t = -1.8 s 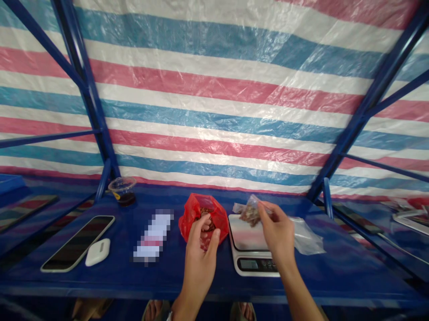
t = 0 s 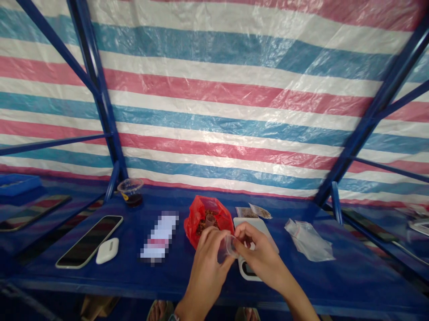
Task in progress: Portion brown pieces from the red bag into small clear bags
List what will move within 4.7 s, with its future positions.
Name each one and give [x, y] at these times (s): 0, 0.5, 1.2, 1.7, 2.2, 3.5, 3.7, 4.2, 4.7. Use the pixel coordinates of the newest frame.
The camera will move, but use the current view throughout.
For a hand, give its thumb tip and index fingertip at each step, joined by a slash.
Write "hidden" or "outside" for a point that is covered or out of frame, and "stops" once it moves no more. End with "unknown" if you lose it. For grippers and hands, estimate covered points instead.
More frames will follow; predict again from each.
small clear zip bag: [227, 247] [197, 238] [197, 234] [195, 238] hidden [193, 233] [192, 233] [202, 237] [204, 238]
small clear scoop cup: hidden hidden hidden [213, 221] [220, 229] [216, 232] [213, 226] [209, 233] [213, 230]
left hand: [231, 251]/[233, 234] [201, 235]/[202, 237] [200, 243]/[201, 231] [200, 247]/[201, 235] unknown
right hand: [232, 239]/[235, 242] [212, 224]/[215, 221] [241, 221]/[231, 218] [216, 224]/[212, 221] [228, 232]/[219, 228] [220, 235]/[210, 227] [219, 230]/[211, 221] [206, 241]/[202, 228] [211, 237]/[210, 228]

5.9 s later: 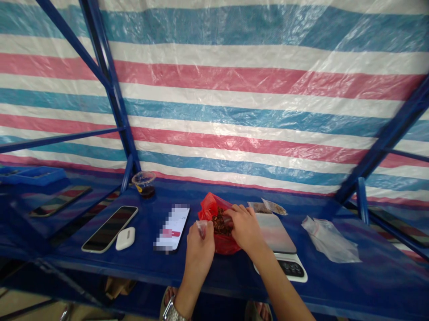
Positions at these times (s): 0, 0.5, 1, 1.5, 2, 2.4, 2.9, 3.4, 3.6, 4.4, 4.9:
small clear zip bag: [202, 229] [200, 228] [198, 226] [214, 225] [212, 225] [204, 230] [202, 228] [208, 225] [211, 225] [206, 224] [204, 222]
small clear scoop cup: [227, 221] [222, 224] [223, 224] [221, 218] [219, 214] [225, 215] [221, 224] [222, 215] [217, 217] [227, 215] [225, 218]
left hand: [212, 220]/[211, 229] [209, 216]/[210, 224] [204, 214]/[207, 219] [215, 229]/[214, 215] [217, 228]/[215, 215] [211, 225]/[208, 224] [208, 214]/[211, 220] [213, 227]/[211, 219] [213, 228]/[214, 217] [215, 221]/[214, 223] [209, 212]/[214, 215]
right hand: [235, 225]/[224, 216] [229, 229]/[220, 221] [225, 230]/[216, 223] [228, 222]/[218, 213] [230, 218]/[214, 210] [235, 222]/[224, 211] [225, 227]/[215, 220] [228, 219]/[220, 211] [225, 219]/[211, 213] [233, 220]/[226, 212] [228, 221]/[221, 215]

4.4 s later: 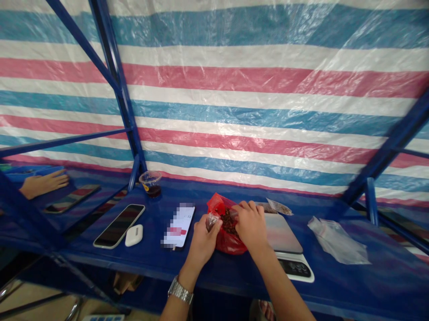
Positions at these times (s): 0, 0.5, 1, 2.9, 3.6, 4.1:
small clear zip bag: [212, 222] [210, 220] [208, 221] hidden [222, 228] [217, 233]
small clear scoop cup: [233, 214] [230, 217] [230, 215] [231, 223] [225, 223] [219, 227]
left hand: [221, 219]/[219, 221] [215, 210]/[220, 214] [217, 219]/[213, 216] unknown
right hand: [238, 219]/[231, 211] [233, 220]/[226, 214] [237, 219]/[229, 213] [236, 227]/[227, 219] [234, 224]/[220, 219] [231, 229]/[214, 222]

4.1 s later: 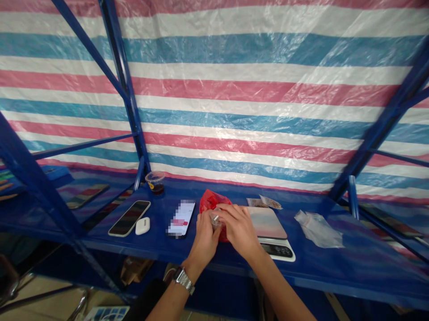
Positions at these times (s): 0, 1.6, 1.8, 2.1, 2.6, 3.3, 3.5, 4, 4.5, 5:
small clear scoop cup: [216, 216] [232, 219] [230, 219] [228, 223] [227, 221] [220, 216] [221, 218] [226, 210] [226, 220] [226, 220]
right hand: [225, 218]/[212, 212] [242, 227]/[231, 219] [239, 228]/[228, 220] [237, 227]/[227, 220] [233, 224]/[225, 217] [226, 219]/[217, 215] [227, 220]/[217, 217] [232, 215]/[226, 208] [228, 214]/[224, 208] [232, 221]/[229, 225]

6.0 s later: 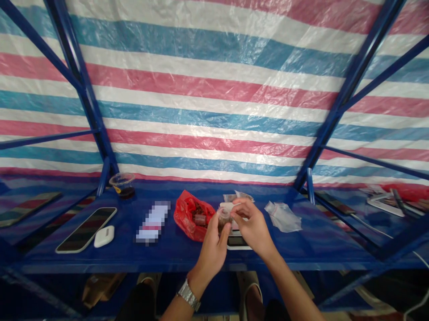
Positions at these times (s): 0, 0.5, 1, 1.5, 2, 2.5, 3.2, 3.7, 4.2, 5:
small clear zip bag: [227, 215] [237, 216] [237, 216] [237, 216] [234, 210] [199, 215] [189, 215] [193, 216] [197, 212] [233, 217]
left hand: [227, 224]/[223, 209] [217, 226]/[223, 219] [222, 243]/[234, 238] [220, 242]/[231, 242] [219, 238]/[228, 236] [206, 216]/[206, 213] [202, 215]/[208, 214] [206, 216]/[213, 218] unknown
right hand: [232, 211]/[235, 203] [246, 204]/[244, 198] [255, 206]/[251, 204] [244, 204]/[245, 211] [238, 200]/[236, 203] [207, 201]/[205, 200] [200, 204]/[196, 204] [204, 207]/[199, 206] [209, 202]/[207, 202] [246, 207]/[244, 209]

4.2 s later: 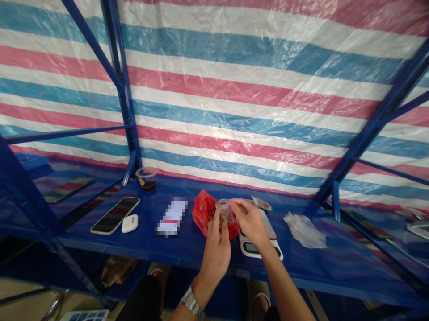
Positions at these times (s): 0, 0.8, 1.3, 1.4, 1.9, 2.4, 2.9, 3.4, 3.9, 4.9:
small clear zip bag: [225, 212] [254, 222] [255, 222] [255, 222] [255, 222] [255, 218] [225, 213] [218, 216] [220, 219] [255, 222]
right hand: [230, 203]/[227, 204] [265, 213]/[262, 215] [274, 215]/[270, 218] [275, 216]/[270, 218] [270, 213]/[266, 220] [260, 208]/[256, 210] [228, 202]/[225, 199] [221, 203]/[218, 204] [221, 205]/[217, 205] [263, 209]/[260, 210]

